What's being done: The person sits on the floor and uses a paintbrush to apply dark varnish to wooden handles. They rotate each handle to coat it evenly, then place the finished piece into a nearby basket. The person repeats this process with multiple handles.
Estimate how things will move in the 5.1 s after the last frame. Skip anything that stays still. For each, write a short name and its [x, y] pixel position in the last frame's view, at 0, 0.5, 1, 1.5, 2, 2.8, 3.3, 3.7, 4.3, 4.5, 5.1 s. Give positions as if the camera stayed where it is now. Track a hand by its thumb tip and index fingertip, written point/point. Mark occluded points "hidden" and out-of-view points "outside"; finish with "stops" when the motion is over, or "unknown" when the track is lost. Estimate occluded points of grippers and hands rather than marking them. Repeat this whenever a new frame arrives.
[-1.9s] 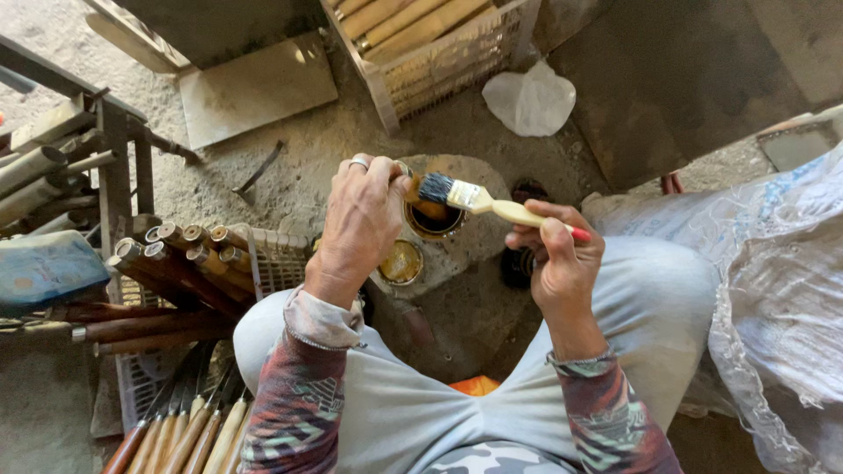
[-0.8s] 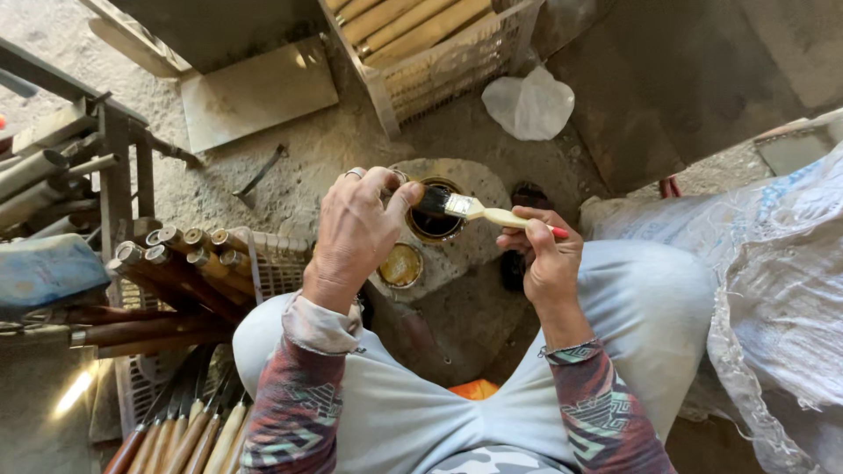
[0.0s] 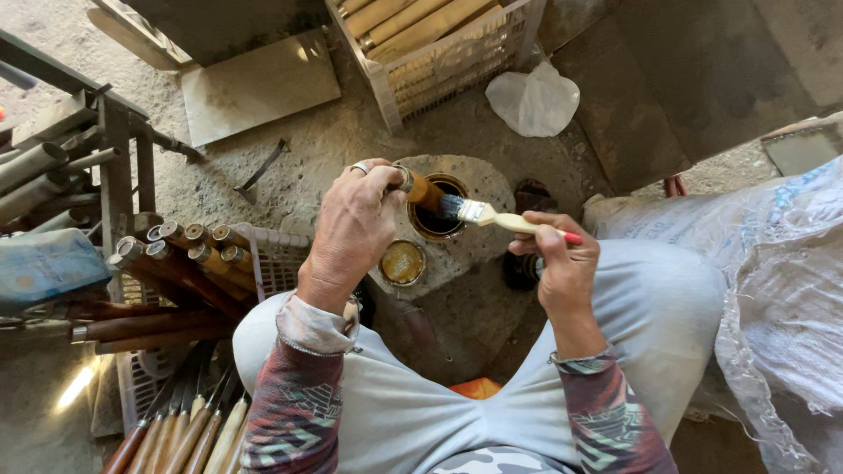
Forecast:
paintbrush with red-tipped cream handle: [504, 220] [501, 225] [501, 227] [508, 207] [473, 218] [476, 215] [506, 210] [493, 215] [501, 207] [498, 215] [505, 219]
left hand: [401, 194]/[399, 181] [408, 184]/[401, 174] [398, 187]/[402, 176] [402, 191]/[407, 176] [405, 189]/[406, 172] [406, 187]/[414, 170] [413, 182]/[417, 167] [406, 184]/[413, 169] [406, 186]/[416, 172] [404, 184]/[413, 168] [411, 183]/[412, 171]
right hand: [545, 225]/[528, 215] [532, 227]/[518, 218] [540, 230]/[525, 221] [559, 229]/[543, 216] [481, 218]/[478, 210] [501, 218]/[490, 211] [557, 227]/[539, 210] [529, 223]/[513, 213] [550, 219]/[535, 209] [537, 221]/[522, 212] [541, 225]/[526, 216]

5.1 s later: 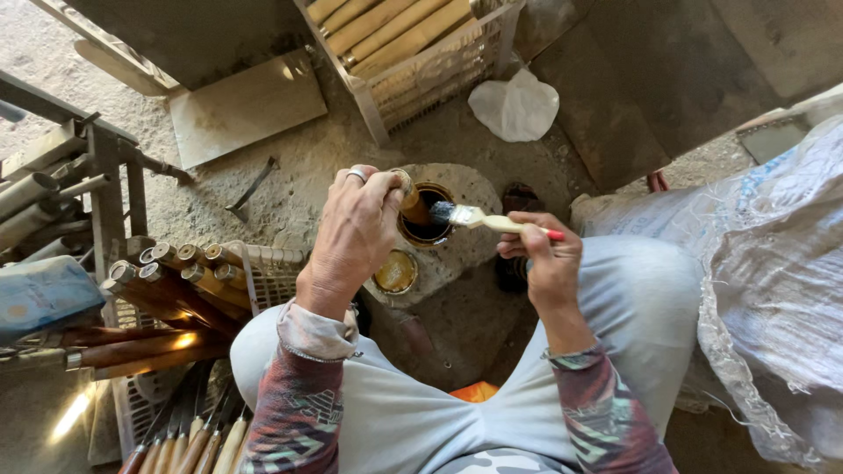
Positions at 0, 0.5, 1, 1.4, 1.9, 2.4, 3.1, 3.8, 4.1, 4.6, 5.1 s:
paintbrush with red-tipped cream handle: [494, 221] [486, 221] [498, 214] [487, 217] [450, 222] [449, 225] [482, 209] [493, 218] [483, 214] [479, 229] [470, 227]
right hand: [529, 225]/[513, 216] [530, 227]/[513, 217] [542, 223]/[527, 215] [525, 223]/[510, 214] [448, 218]/[448, 212] [447, 221]/[447, 217] [525, 222]/[508, 208] [539, 228]/[523, 217] [532, 224]/[515, 215] [501, 229]/[489, 222] [478, 224]/[475, 219]

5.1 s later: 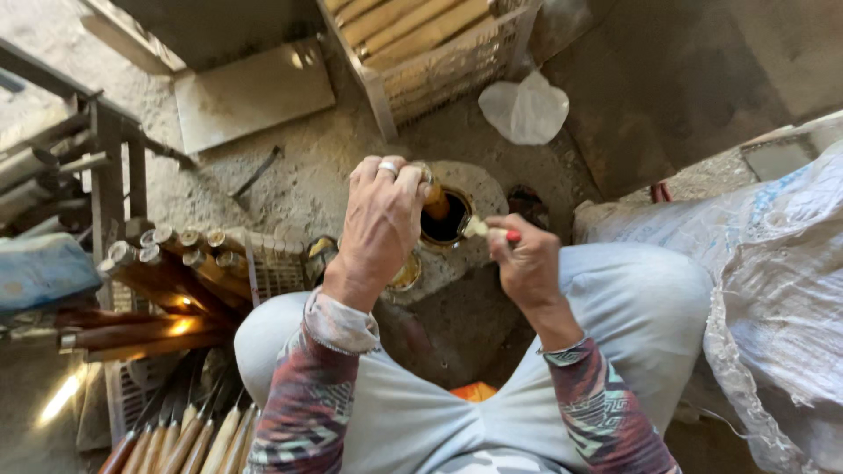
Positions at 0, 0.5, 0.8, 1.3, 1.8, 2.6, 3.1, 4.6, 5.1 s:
paintbrush with red-tipped cream handle: [483, 229] [448, 230] [461, 235] [506, 242] [528, 226] [505, 225] [491, 232] stops
wooden handle with metal ferrule: [432, 195] [429, 197] [435, 200] [438, 202] [439, 198] [435, 192] [435, 197] [446, 196] [457, 192]
left hand: [423, 186]/[422, 175] [423, 189]/[416, 177] [430, 185]/[422, 174] [437, 183]/[428, 172] [431, 188]/[432, 182] [439, 199]/[428, 181] [428, 188]/[419, 182] [426, 175]/[414, 164] [427, 158]/[413, 147]
right hand: [491, 226]/[488, 221] [439, 231]/[442, 224] [458, 229]/[461, 225] [531, 245]/[519, 236] [585, 248]/[566, 233] [543, 241]/[528, 231] [513, 244]/[503, 234] [501, 240]/[493, 229] [501, 242]/[493, 232]

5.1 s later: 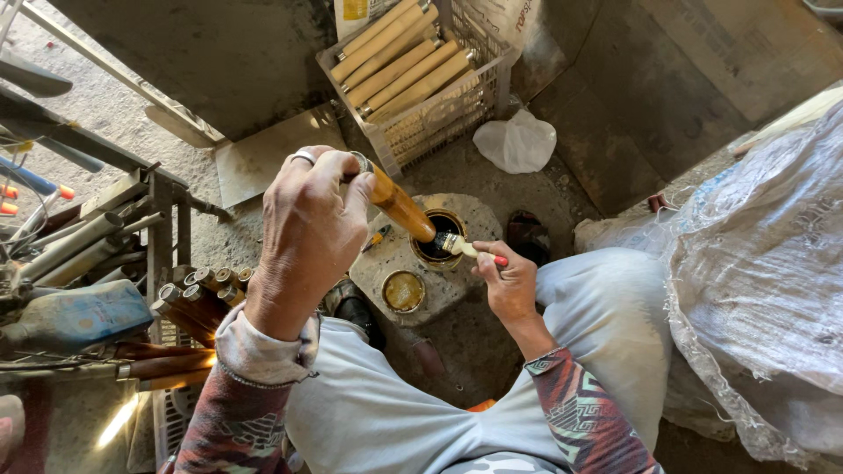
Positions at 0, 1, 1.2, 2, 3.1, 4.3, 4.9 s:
paintbrush with red-tipped cream handle: [469, 249] [511, 230] [516, 220] [492, 226] [482, 247] [485, 193] [488, 239]
wooden handle with metal ferrule: [398, 203] [413, 205] [415, 206] [416, 197] [403, 201] [419, 207] [396, 200]
left hand: [367, 178]/[356, 170] [387, 185]/[380, 169] [391, 189]/[388, 172] [394, 169]/[391, 155] [377, 169]/[368, 156] [386, 180]/[384, 164] [359, 168]/[361, 151]
right hand: [481, 253]/[474, 245] [567, 242]/[548, 231] [581, 237]/[559, 222] [535, 234]/[521, 227] [489, 246]/[486, 239] [545, 203]/[527, 193] [525, 239]/[511, 236]

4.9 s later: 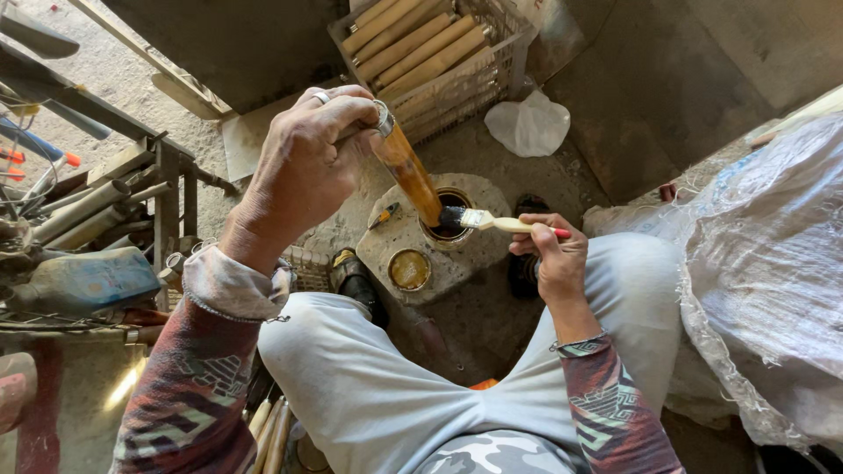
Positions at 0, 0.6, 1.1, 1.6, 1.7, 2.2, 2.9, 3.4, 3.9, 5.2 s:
paintbrush with red-tipped cream handle: [501, 222] [497, 231] [535, 204] [513, 206] [509, 208] [501, 231] [487, 243] [508, 234] [480, 203] [497, 247]
wooden handle with metal ferrule: [408, 171] [393, 179] [420, 195] [439, 210] [436, 205] [412, 191] [405, 193] [407, 196] [413, 206] [405, 201]
left hand: [373, 136]/[375, 117] [357, 144]/[353, 126] [410, 142]/[387, 135] [432, 142]/[400, 139] [429, 138]/[395, 136] [402, 126]/[372, 126] [389, 132]/[359, 140] [403, 127]/[370, 134] [410, 129]/[380, 138] [404, 132]/[374, 144]
right hand: [538, 224]/[524, 221] [507, 228]/[503, 223] [610, 237]/[587, 216] [580, 231]/[557, 211] [575, 234]/[553, 216] [542, 240]/[527, 230] [499, 248]/[495, 239] [565, 256]/[547, 241] [544, 234]/[521, 212] [516, 248]/[508, 239]

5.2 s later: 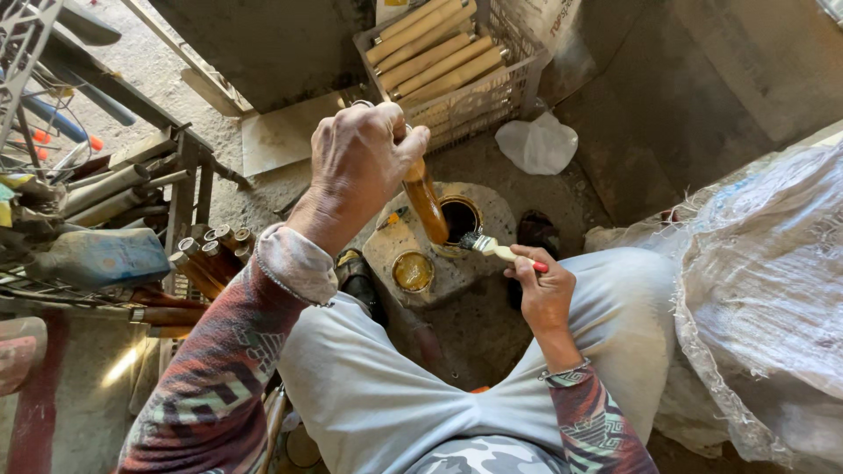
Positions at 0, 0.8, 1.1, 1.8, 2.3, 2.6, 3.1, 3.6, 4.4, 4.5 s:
paintbrush with red-tipped cream handle: [502, 252] [490, 250] [487, 251] [454, 285] [456, 288] [456, 288] [458, 282] [449, 273] [433, 248] [445, 246]
wooden handle with metal ferrule: [421, 195] [384, 252] [387, 251] [393, 257] [390, 251] [390, 249] stops
left hand: [427, 131]/[397, 140] [380, 208]/[359, 218] [386, 213]/[365, 224] [383, 231]/[376, 232] [376, 237]/[377, 231] [382, 233]/[377, 229] [373, 224]/[364, 208] [359, 228]/[342, 216] [371, 231]/[353, 216] [370, 233]/[352, 214]
right hand: [520, 254]/[512, 245] [507, 256]/[499, 247] [502, 256]/[499, 248] [470, 291]/[461, 282] [472, 293]/[463, 284] [473, 293]/[464, 284] [469, 283]/[462, 276] [455, 277]/[449, 270] [469, 254]/[453, 246] [485, 258]/[469, 247]

